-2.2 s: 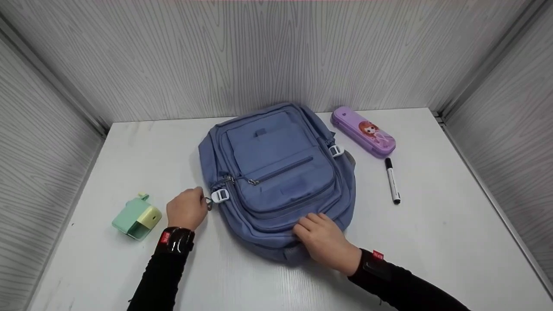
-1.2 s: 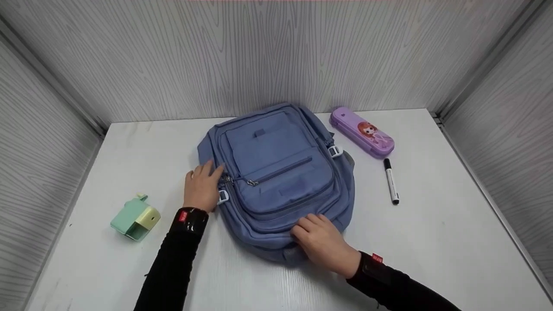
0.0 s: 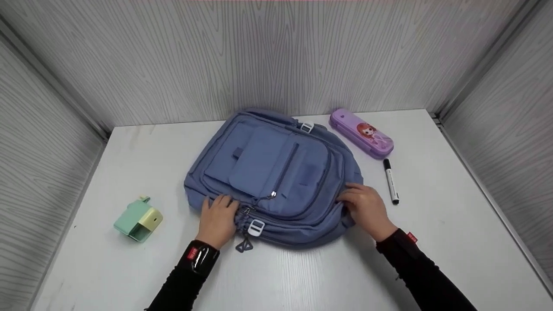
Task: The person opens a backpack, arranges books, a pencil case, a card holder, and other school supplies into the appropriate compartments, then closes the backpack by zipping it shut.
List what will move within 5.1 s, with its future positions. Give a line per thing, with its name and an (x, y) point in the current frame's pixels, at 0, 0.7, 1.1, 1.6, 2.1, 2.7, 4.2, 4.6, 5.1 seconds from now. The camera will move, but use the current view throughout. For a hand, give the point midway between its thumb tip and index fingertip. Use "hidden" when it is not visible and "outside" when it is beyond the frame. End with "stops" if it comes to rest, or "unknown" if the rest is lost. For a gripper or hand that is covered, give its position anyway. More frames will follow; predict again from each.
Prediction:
left hand: (230, 205) (258, 219) (259, 220) (259, 219) (259, 219) (259, 220) (315, 212) (326, 207) (323, 213)
right hand: (339, 196) (350, 167) (313, 187) (269, 234) (286, 219) (326, 210) (359, 183) stops

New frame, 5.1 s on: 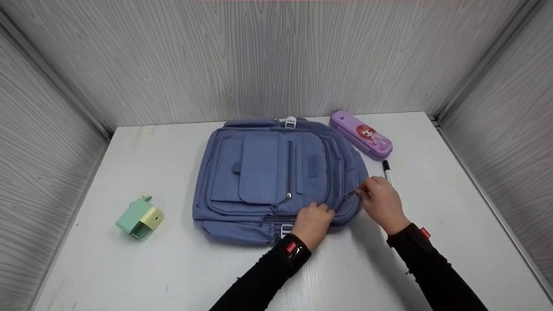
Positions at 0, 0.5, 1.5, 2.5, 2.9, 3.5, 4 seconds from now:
left hand: (322, 213) (305, 226) (250, 226) (318, 216) (316, 218) (291, 233) (272, 237)
right hand: (356, 186) (359, 183) (355, 182) (351, 190) (352, 189) (344, 187) (340, 182)

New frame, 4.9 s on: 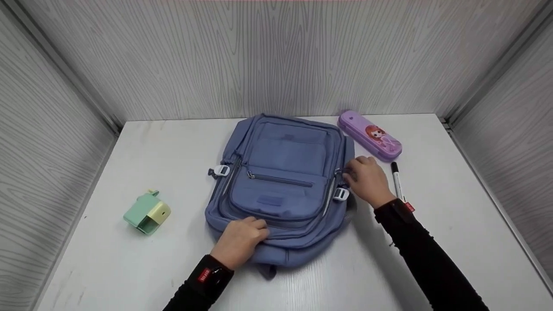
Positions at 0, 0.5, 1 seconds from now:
left hand: (255, 230) (250, 227) (224, 219)
right hand: (341, 168) (300, 211) (297, 214)

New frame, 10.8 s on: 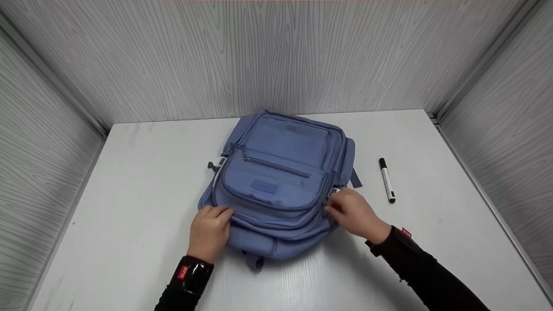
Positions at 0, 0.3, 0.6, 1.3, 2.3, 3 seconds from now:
left hand: (227, 208) (227, 206) (226, 206) (245, 220) (230, 227) (197, 215)
right hand: (325, 205) (301, 226) (275, 233) (292, 216) (286, 219) (298, 218)

